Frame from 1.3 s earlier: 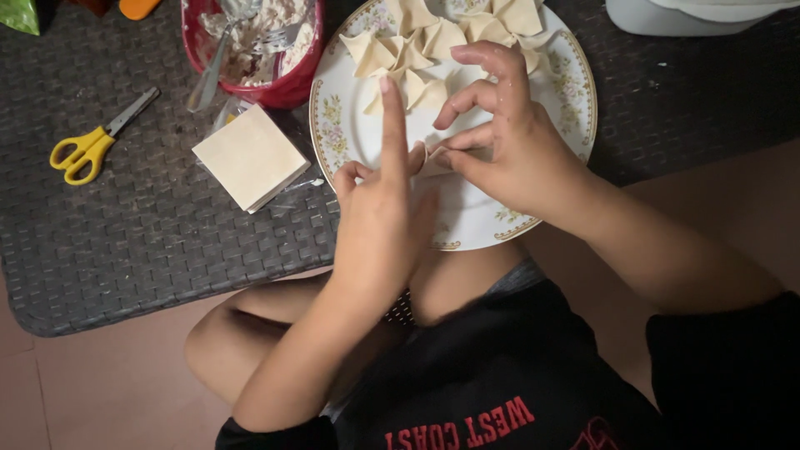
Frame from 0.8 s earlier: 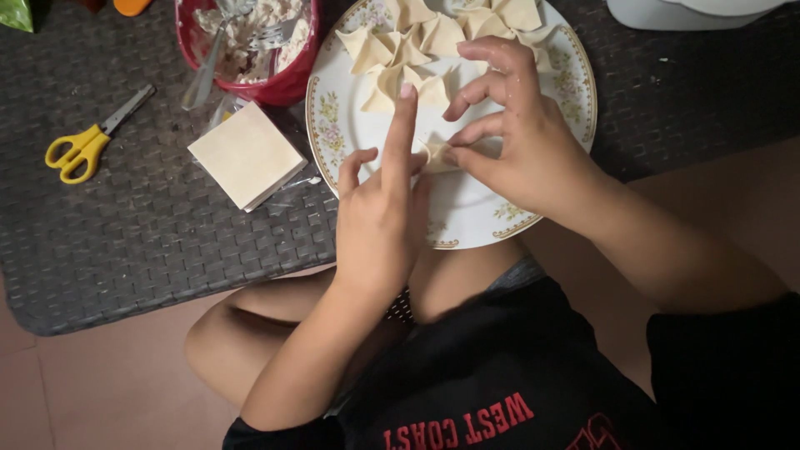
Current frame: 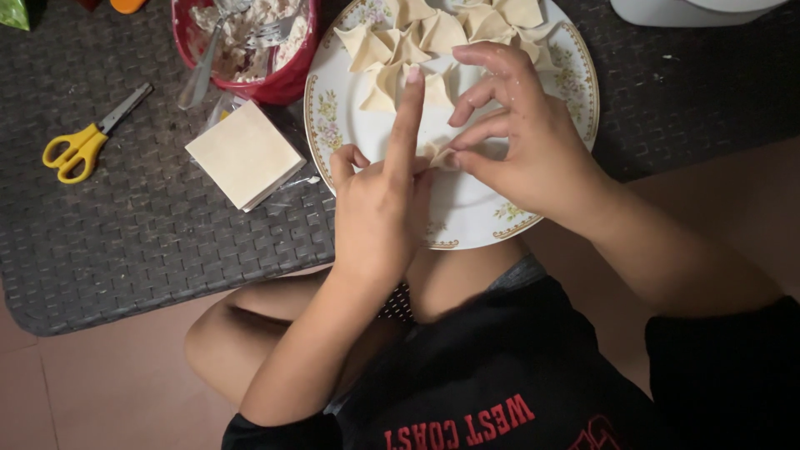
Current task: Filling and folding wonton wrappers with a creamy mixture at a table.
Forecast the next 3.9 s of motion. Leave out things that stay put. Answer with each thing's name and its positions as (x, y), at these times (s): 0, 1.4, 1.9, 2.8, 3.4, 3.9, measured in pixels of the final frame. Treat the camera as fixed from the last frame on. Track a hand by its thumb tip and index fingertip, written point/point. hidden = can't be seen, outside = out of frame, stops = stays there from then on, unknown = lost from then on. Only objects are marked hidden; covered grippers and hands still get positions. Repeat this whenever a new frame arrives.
folded wonton: (438, 157) (443, 172) (453, 177) (464, 160) (458, 152) (452, 151)
left hand: (431, 173)/(408, 85) (432, 170)/(441, 100) (435, 187)/(490, 124) (469, 185)/(440, 68) (440, 175)/(420, 97) (444, 174)/(412, 99)
right hand: (451, 160)/(463, 48) (460, 171)/(453, 51) (498, 157)/(502, 39) (503, 148)/(487, 50) (495, 144)/(473, 57) (486, 152)/(490, 41)

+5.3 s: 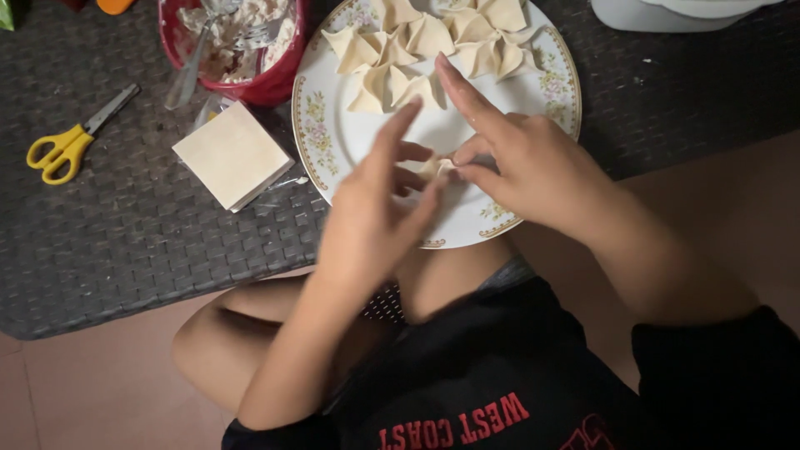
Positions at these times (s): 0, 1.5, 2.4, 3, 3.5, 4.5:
left hand: (436, 184)/(409, 98) (425, 181)/(406, 124) (428, 197)/(400, 115) (413, 170)/(400, 101) (415, 186)/(399, 96) (407, 168)/(397, 58)
right hand: (456, 173)/(446, 57) (447, 182)/(459, 68) (450, 172)/(461, 53) (456, 165)/(455, 56) (472, 153)/(464, 43) (454, 172)/(468, 61)

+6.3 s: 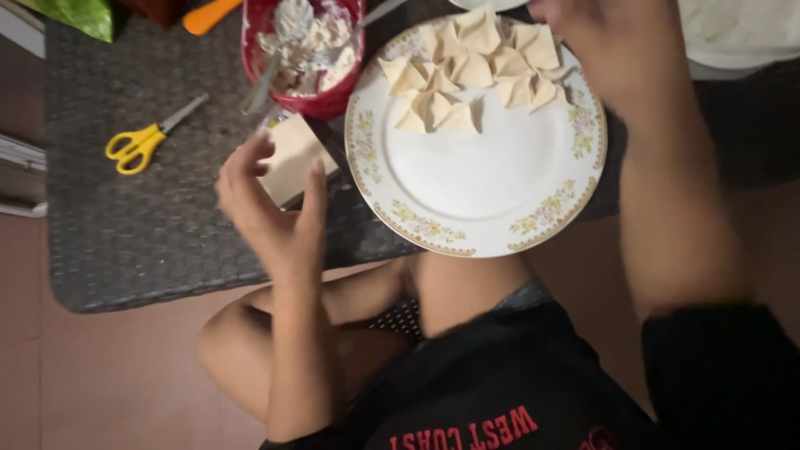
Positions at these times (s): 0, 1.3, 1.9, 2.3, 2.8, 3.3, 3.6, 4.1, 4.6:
folded wonton: (478, 29) (474, 18) (414, 71) (376, 98) stops
square wonton wrapper: (294, 157) (294, 157) (294, 157) (289, 147) (369, 168) (471, 162) (483, 166) (533, 110) (478, 174)
square wonton wrapper: hidden hidden hidden hidden hidden (476, 200) (445, 195) (392, 189) (279, 164)
left hand: (315, 169)/(266, 144) (260, 139)/(256, 132) (259, 131)/(250, 130) (262, 137)/(222, 124) (334, 156)/(304, 136) (461, 202)/(408, 98) (446, 218)/(415, 98) (389, 186)/(328, 103) (267, 160)/(185, 112)

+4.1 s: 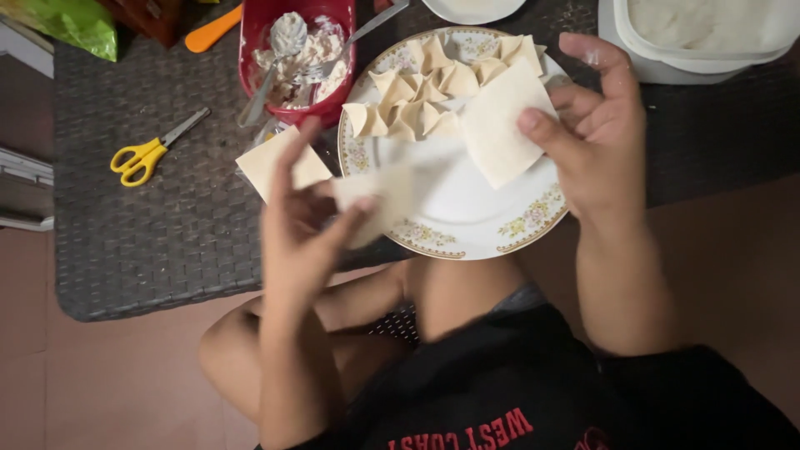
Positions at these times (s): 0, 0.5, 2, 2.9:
square wonton wrapper: (508, 125) (459, 187) (449, 188) (449, 188)
square wonton wrapper: (375, 204) (268, 183) stops
metal fork: (351, 41) (351, 41) (351, 41) (310, 27)
left hand: (370, 201)/(311, 124) (256, 180)/(177, 136) (418, 204)/(392, 148) (439, 234)/(423, 175)
right hand: (520, 118)/(563, 52) (462, 173)/(448, 111) (441, 57)/outside outside

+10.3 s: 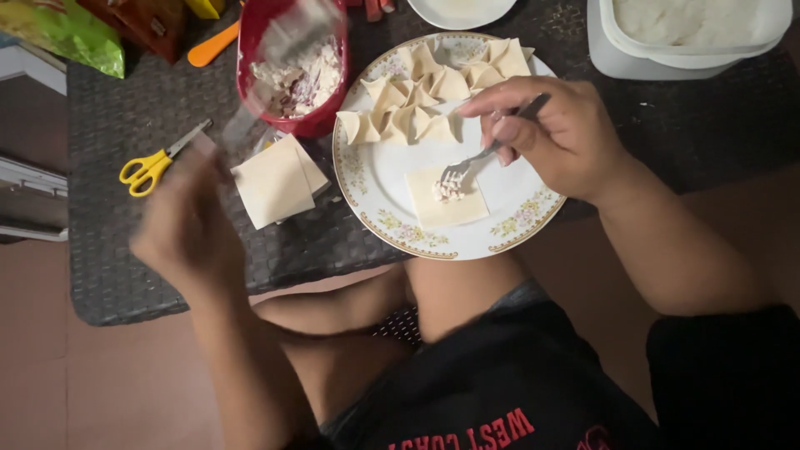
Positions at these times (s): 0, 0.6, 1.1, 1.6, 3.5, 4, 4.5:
metal fork: (492, 149) (487, 151) (518, 125) (517, 135) (328, 49) (339, 38) (339, 38)
metal spoon: (265, 90) (389, 210) (384, 213) (387, 214) (254, 97) stops
left hand: (202, 169)/(209, 152) (317, 236)/(337, 221) (318, 236)/(338, 223) (317, 240)/(337, 224) (218, 105)/(216, 93) (262, 139)/(224, 114) (405, 241)/(391, 196)
right hand: (498, 130)/(470, 112) (488, 127)/(463, 111) (546, 84)/(520, 70) (536, 91)/(510, 77) outside/(348, 3) unknown

